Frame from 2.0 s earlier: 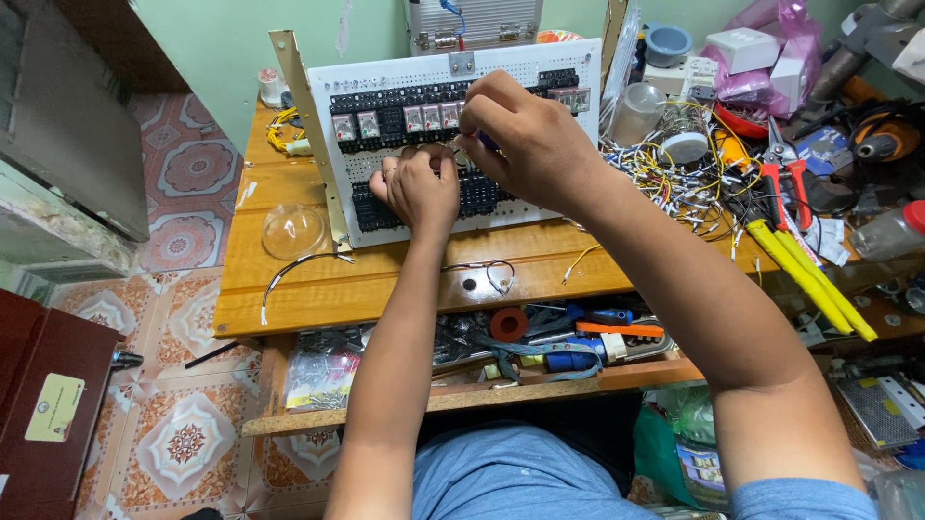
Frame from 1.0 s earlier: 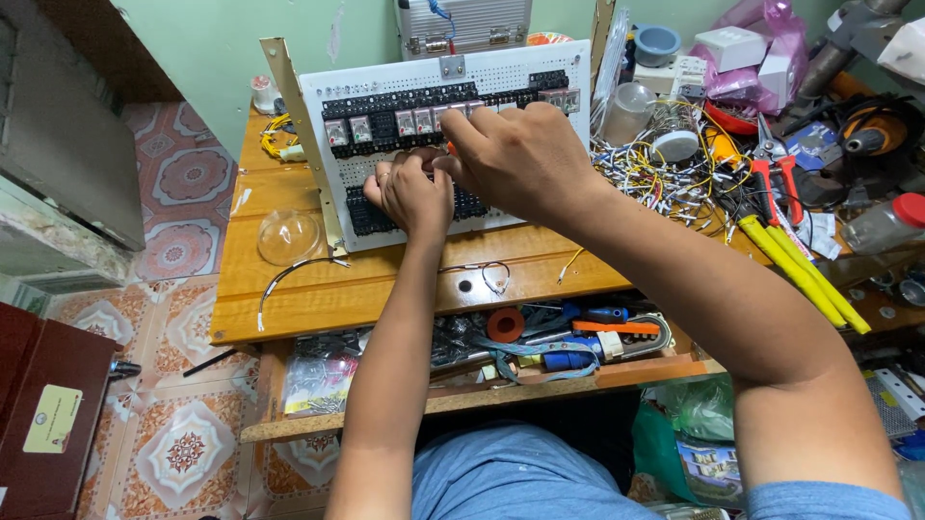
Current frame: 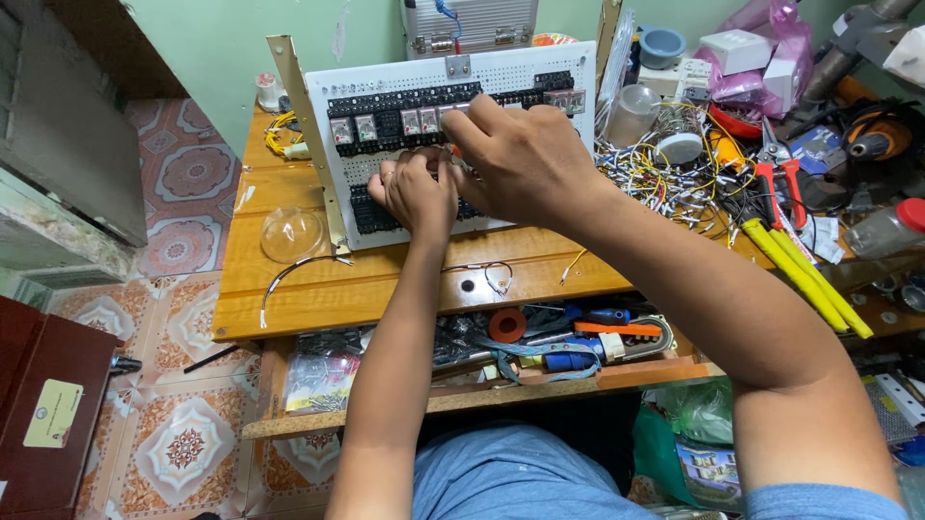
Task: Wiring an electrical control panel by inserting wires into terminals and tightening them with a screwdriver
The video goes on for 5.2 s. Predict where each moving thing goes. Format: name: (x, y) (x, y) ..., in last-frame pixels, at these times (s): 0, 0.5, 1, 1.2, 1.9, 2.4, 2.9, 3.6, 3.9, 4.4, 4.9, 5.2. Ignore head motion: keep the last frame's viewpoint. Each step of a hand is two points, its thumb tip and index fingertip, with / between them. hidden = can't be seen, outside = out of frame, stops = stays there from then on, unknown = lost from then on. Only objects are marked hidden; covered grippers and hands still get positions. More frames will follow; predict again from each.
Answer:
orange and blue screwdriver: (455, 150) (460, 153) (464, 156) (496, 146) (554, 180) (556, 184) (552, 188) stops
right hand: (456, 164)/(458, 134) (459, 159)/(457, 144) (458, 163)/(478, 152) (495, 142)/(516, 135) (585, 158)/(589, 160) (585, 159)/(589, 161) (580, 165)/(586, 166) stops

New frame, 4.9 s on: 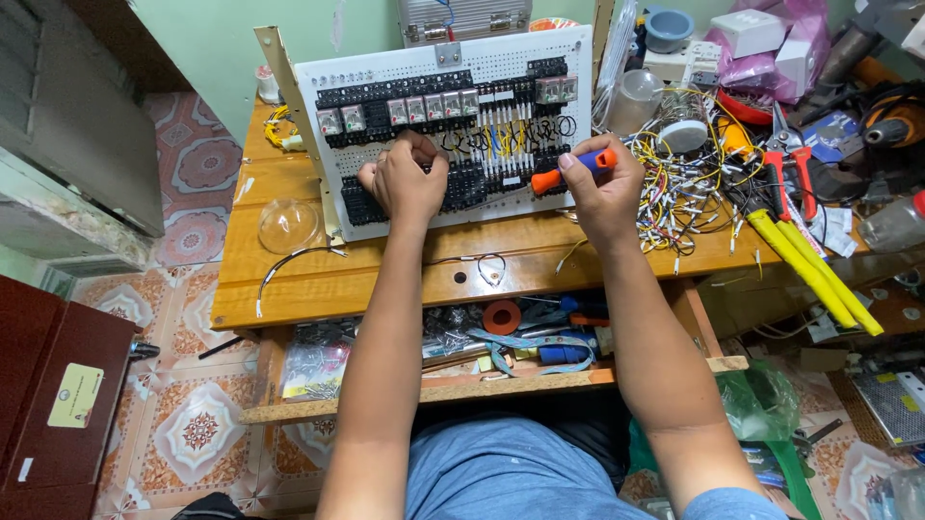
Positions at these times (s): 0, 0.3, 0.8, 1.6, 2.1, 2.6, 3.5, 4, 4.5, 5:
orange and blue screwdriver: (541, 182) (541, 182) (526, 175) (485, 187) (467, 204) hidden hidden hidden (496, 181) (546, 177)
right hand: (566, 154)/(573, 156) (566, 153)/(574, 156) (552, 170)/(561, 165) (485, 197)/(495, 188) (464, 210)/(463, 196) (450, 198)/(445, 186) (453, 211)/(444, 195) (449, 213)/(452, 205) (505, 173)/(516, 164) (580, 152)/(586, 155)

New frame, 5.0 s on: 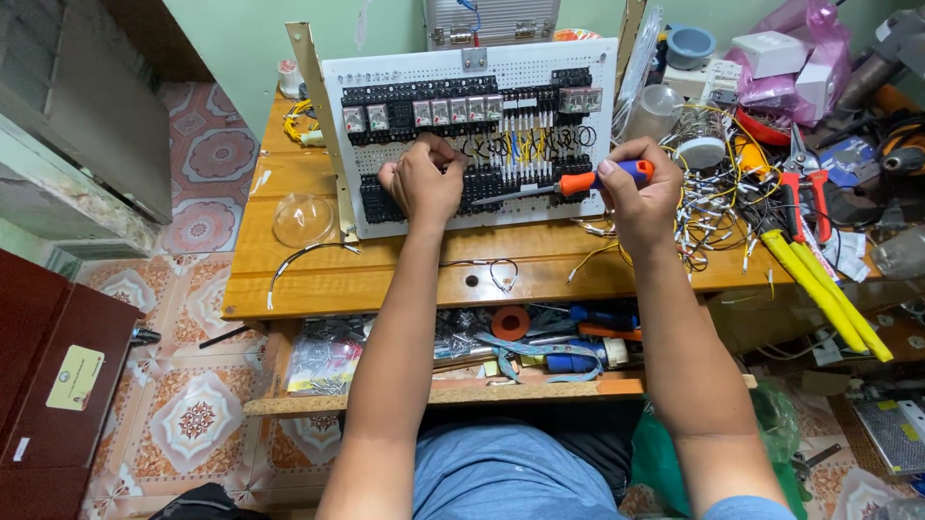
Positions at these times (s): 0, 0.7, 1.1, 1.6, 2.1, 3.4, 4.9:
orange and blue screwdriver: (567, 185) (563, 198) (559, 202) (558, 204) (603, 244) (568, 264) (559, 258)
short looped black wire: (503, 273) (503, 273) (503, 273) (503, 273) (503, 273) (507, 236) (502, 235)
left hand: (461, 164)/(452, 160) (466, 155)/(456, 155) (470, 150)/(456, 151) (462, 153)/(455, 152) (463, 157)/(448, 153) (504, 245)/(509, 215) (505, 236)/(501, 227)
right hand: (603, 162)/(608, 166) (590, 173)/(595, 177) (585, 174)/(591, 177) (584, 175)/(590, 180) (577, 185)/(580, 211) (517, 242)/(510, 230) (515, 228)/(513, 219)

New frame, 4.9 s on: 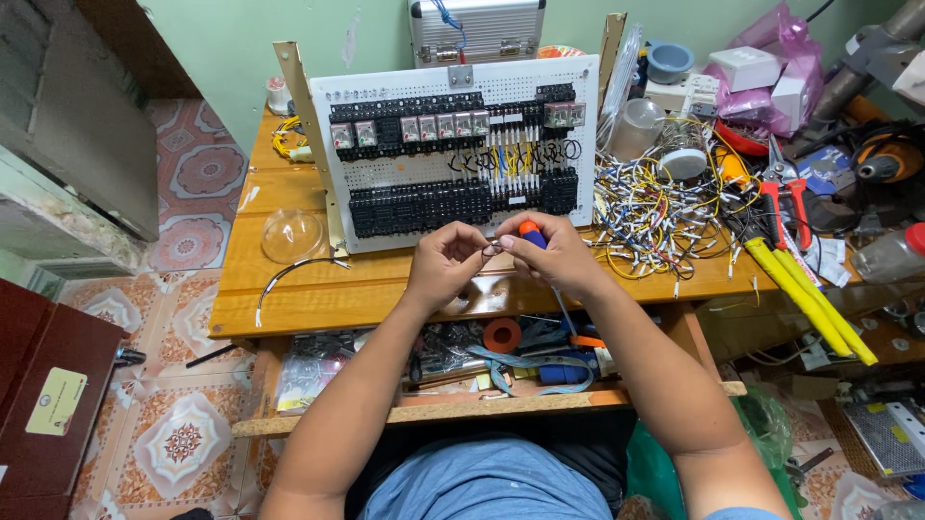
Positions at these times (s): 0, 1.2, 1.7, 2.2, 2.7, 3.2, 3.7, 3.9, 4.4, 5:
short looped black wire: (490, 250) (493, 253) (485, 244) (487, 244) (487, 239) (433, 169) stops
left hand: (493, 251)/(489, 242) (493, 250)/(490, 247) (489, 238)/(488, 237) (489, 239)/(489, 235) (488, 241)/(482, 236) (435, 173)/(429, 175) (437, 172)/(430, 169) (430, 174)/(425, 169) (443, 169)/(434, 166) (438, 168)/(434, 170)

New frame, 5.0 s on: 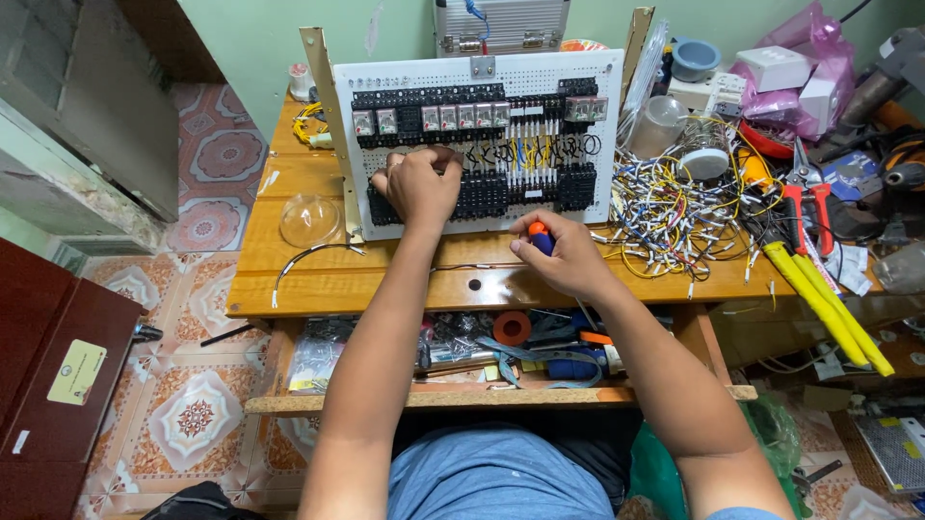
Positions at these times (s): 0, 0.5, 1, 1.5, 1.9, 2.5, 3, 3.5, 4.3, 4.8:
orange and blue screwdriver: (559, 267) (570, 249) (517, 176) (492, 145) (479, 148) (476, 150) (460, 161) hidden hidden hidden
right hand: (515, 247)/(513, 235) (537, 222)/(531, 220) (520, 171)/(524, 156) (487, 157)/(499, 133) (471, 159)/(476, 139) (464, 160)/(474, 137) (457, 171)/(459, 149) (453, 163)/(453, 134) (464, 163)/(454, 142) (457, 157)/(458, 140)

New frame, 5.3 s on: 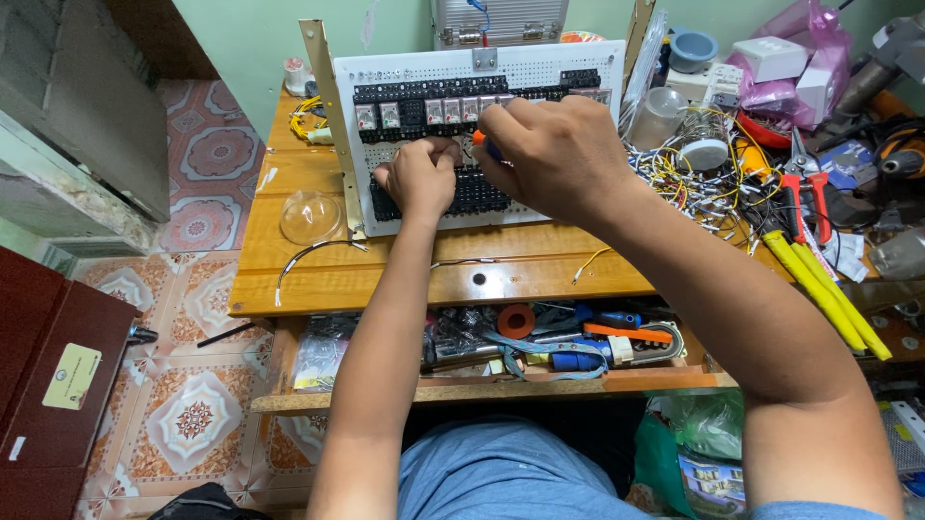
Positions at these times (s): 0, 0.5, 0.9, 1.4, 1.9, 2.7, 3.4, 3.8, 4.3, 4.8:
orange and blue screwdriver: (481, 140) (513, 160) (537, 175) (532, 183) (537, 182) (536, 185) (513, 190) (489, 195) hidden hidden
left hand: (451, 150)/(456, 146) (452, 157)/(457, 149) (462, 156)/(458, 149) (462, 158)/(450, 159) stops
right hand: (478, 143)/(497, 134) (522, 158)/(535, 146) (558, 168)/(567, 167) (543, 179)/(555, 176) (551, 176)/(565, 173) (550, 181)/(564, 177) (515, 197)/(528, 188) (494, 216)/(489, 208) (477, 200)/(494, 197) (484, 212)/(483, 195)

